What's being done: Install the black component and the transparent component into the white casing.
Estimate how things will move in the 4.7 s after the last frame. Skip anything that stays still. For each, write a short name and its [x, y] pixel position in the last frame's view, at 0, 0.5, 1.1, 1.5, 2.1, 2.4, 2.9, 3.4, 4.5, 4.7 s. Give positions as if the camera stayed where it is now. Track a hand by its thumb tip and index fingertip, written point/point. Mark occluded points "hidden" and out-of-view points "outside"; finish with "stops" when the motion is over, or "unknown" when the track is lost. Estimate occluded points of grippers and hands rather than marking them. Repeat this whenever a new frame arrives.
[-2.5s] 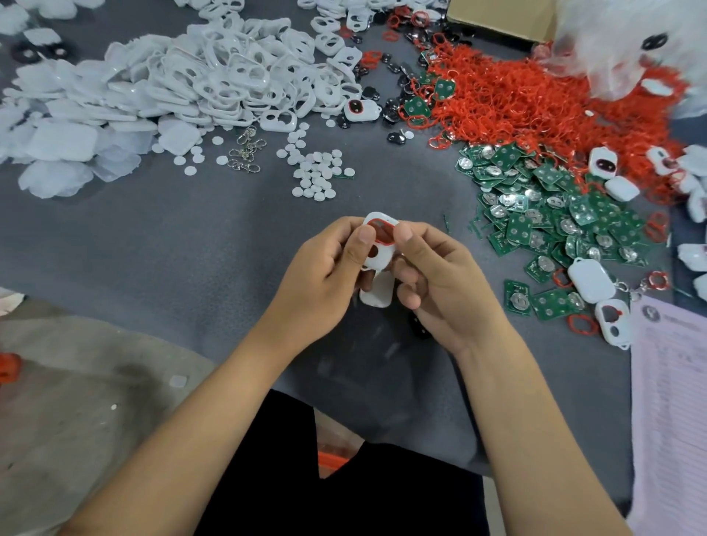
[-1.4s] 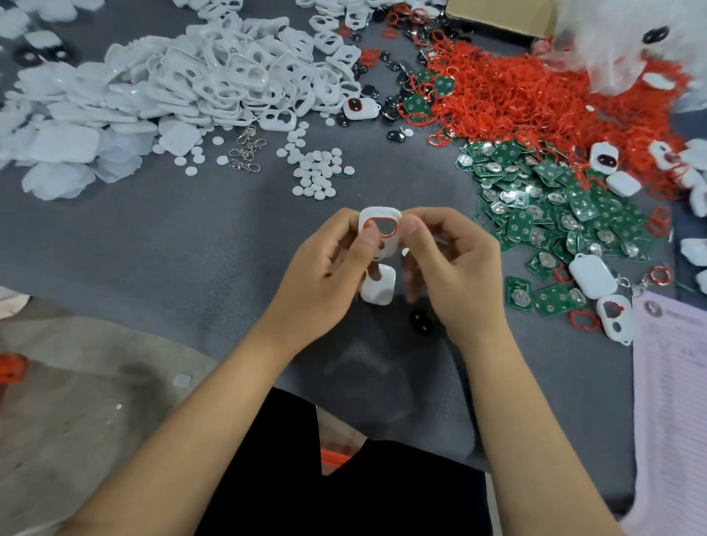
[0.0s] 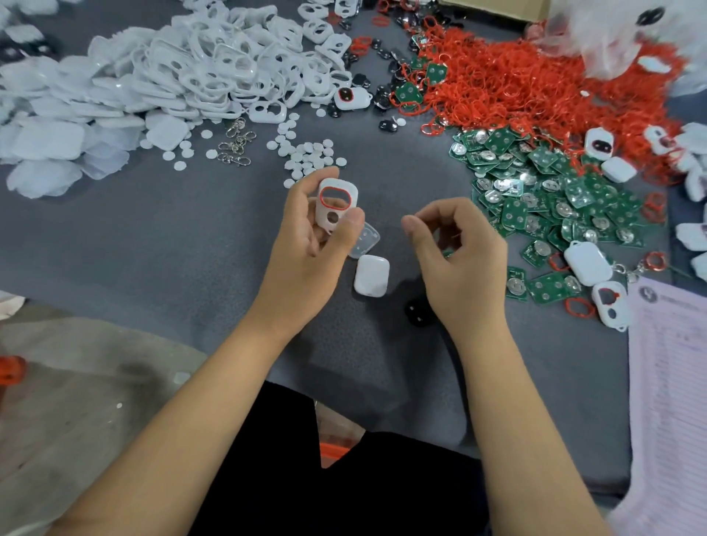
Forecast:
white casing with red ring: [336, 204] [351, 220] [367, 222] [360, 218] [364, 221] [362, 219] [368, 225] [369, 230] [373, 247] [376, 246]
small white round button: hidden [424, 204] [418, 210] [389, 219] [407, 210] [382, 224] hidden hidden [381, 250] [384, 250]
left hand: [356, 211]/[341, 177] [369, 220]/[368, 207] [377, 235]/[368, 200] [370, 230]/[361, 195] [369, 234]/[363, 200] [359, 231]/[365, 208] [372, 234]/[378, 228] [371, 231]/[379, 226] [369, 248]/[385, 241] [377, 248]/[389, 241]
right hand: [414, 219]/[420, 225] [428, 210]/[426, 208] [420, 215]/[411, 207] [397, 223]/[395, 215] [411, 217]/[403, 212] [393, 228]/[386, 221] [390, 233]/[383, 228] [385, 232]/[394, 245] [507, 240]/[488, 240] [489, 266]/[480, 264]

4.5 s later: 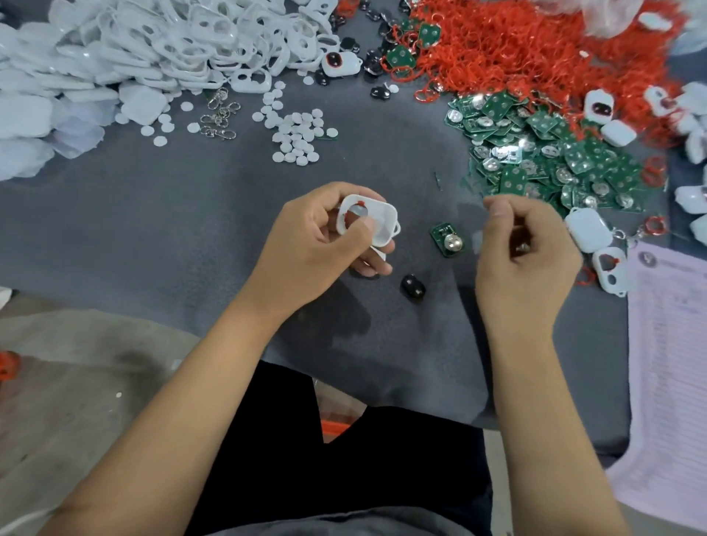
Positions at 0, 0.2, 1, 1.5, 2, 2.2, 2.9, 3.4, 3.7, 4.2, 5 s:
white casing with red ring: [369, 219] [372, 218] [365, 196] [365, 194] [364, 196] [362, 192] [374, 125] [374, 120] [381, 134] [376, 128] [378, 145]
black oval component: [413, 287] [413, 287] [407, 271] [404, 261] [428, 194] [439, 163] [425, 103] [421, 114] [418, 117] [392, 129] [402, 128]
small white round button: [378, 222] [381, 222] [375, 198] [374, 195] [373, 197] [371, 193] [384, 125] [384, 121] [391, 137] [389, 144] [386, 155]
left hand: [365, 220]/[381, 213] [374, 220]/[386, 212] [333, 196]/[371, 176] [336, 202]/[362, 171] [340, 190]/[367, 175] [338, 183]/[366, 174] [346, 115]/[376, 103] [346, 106]/[361, 108] [349, 111]/[365, 128] [355, 118]/[368, 124] [378, 154]/[373, 136]
right hand: [508, 206]/[488, 207] [489, 234]/[480, 233] [408, 224]/[409, 226] [416, 256]/[416, 249] [493, 222]/[480, 227] [449, 163]/[440, 156] [429, 112]/[428, 93] [424, 134]/[426, 106] [431, 120]/[419, 121] [410, 129]/[401, 128] [417, 131]/[406, 131]

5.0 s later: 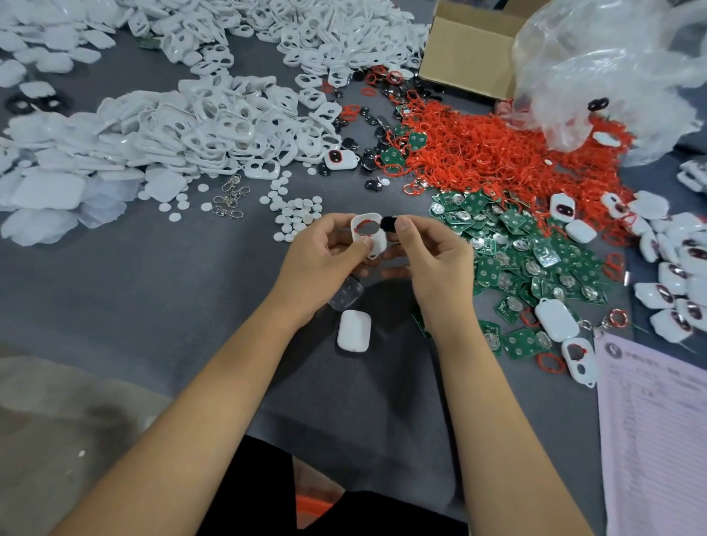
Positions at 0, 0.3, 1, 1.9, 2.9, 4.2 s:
white casing with red ring: [369, 234] [374, 235] [382, 241] [380, 243] [368, 247] [370, 233]
black oval component: [389, 224] [393, 223] [378, 234] [374, 236] [367, 237] [361, 230]
small white round button: [376, 243] [378, 244] hidden hidden [369, 256] hidden
left hand: [368, 242]/[365, 225] [362, 237]/[369, 225] [372, 245]/[377, 229] [366, 247]/[378, 232] [356, 234]/[360, 231] [363, 238]/[369, 232]
right hand: [402, 226]/[393, 226] [407, 225]/[405, 220] [391, 229]/[393, 224] [388, 229]/[405, 234] [383, 234]/[374, 227] [380, 239]/[381, 231]

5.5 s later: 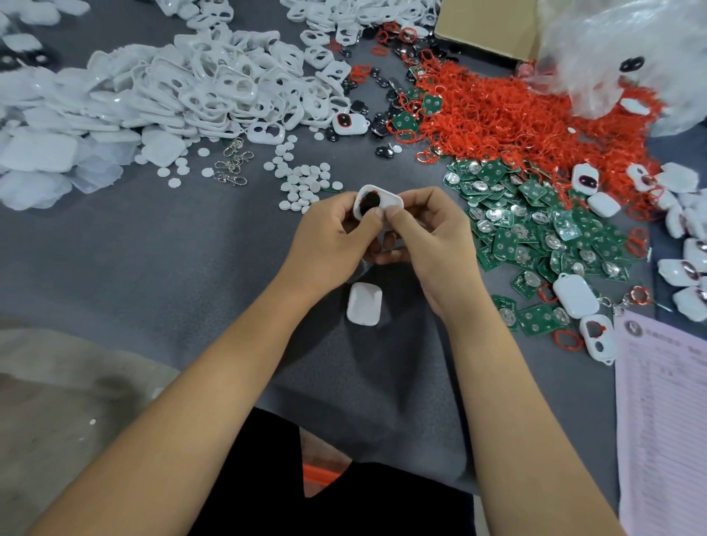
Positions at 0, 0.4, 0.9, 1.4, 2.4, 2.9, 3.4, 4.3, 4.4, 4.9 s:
small white round button: hidden hidden hidden [409, 189] [384, 206] [384, 207] hidden hidden hidden hidden
left hand: [375, 209]/[380, 215] [368, 204]/[376, 220] [364, 202]/[380, 219] [368, 201]/[377, 197] [368, 207]/[378, 201] [373, 207]/[376, 201] [370, 210]/[378, 200] [375, 213]/[390, 203] [373, 210]/[387, 202] [371, 210]/[382, 207]
right hand: [390, 211]/[391, 211] [395, 203]/[397, 188] [391, 209]/[387, 200] [415, 193]/[410, 190] [393, 207]/[391, 204] stops

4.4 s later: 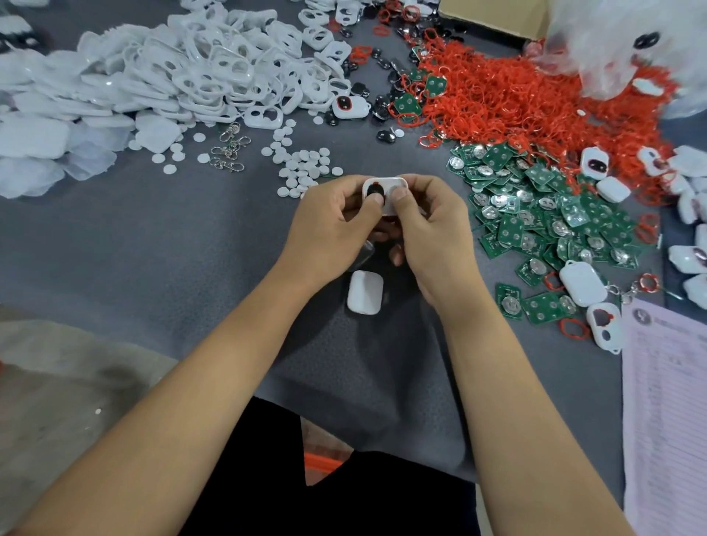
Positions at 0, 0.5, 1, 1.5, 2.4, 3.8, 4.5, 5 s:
right hand: [397, 190]/[392, 190] [398, 189]/[389, 189] [394, 198]/[383, 205] [386, 196]/[384, 202] [395, 201]/[385, 208] [395, 205]/[389, 207] [398, 210]/[397, 212] [392, 211]/[387, 215]

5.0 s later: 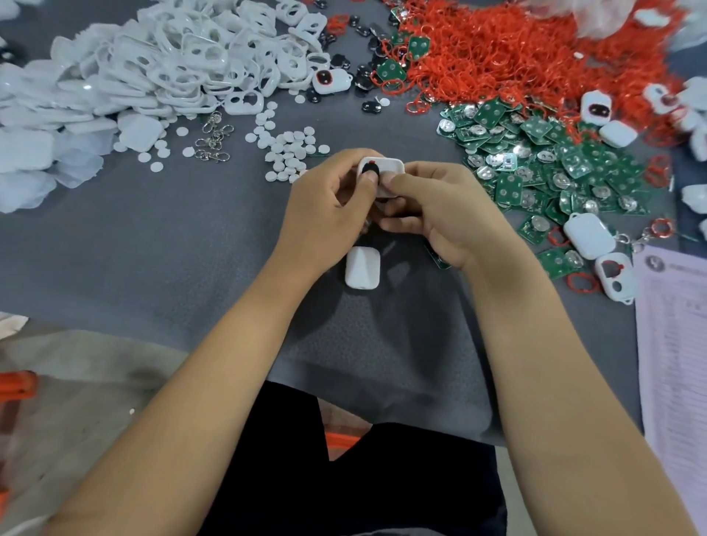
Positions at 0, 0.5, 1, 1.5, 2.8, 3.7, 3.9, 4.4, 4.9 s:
white casing with red ring: [381, 175] [379, 172] [367, 162] [355, 160] [356, 172] [363, 173] [363, 171] [349, 158] [322, 173]
black oval component: [370, 170] [368, 170] [355, 161] [344, 156] [345, 169] [351, 171] [352, 167] [335, 153] [315, 178]
small white round button: hidden hidden hidden [366, 161] [366, 174] hidden hidden [358, 159] [331, 171]
left hand: [365, 173]/[383, 164] [362, 171]/[375, 161] [353, 167]/[367, 164] [343, 158]/[360, 165] [355, 172]/[367, 171] [361, 172]/[369, 169] [362, 170]/[370, 166] [342, 158]/[359, 153] [307, 182]/[332, 167]
right hand: [382, 182]/[378, 186] [382, 179]/[375, 178] [378, 168]/[379, 152] [386, 159]/[376, 153] [381, 167]/[374, 165] [377, 171]/[376, 172] [379, 166]/[380, 158] [395, 147]/[393, 148] [467, 221]/[459, 225]

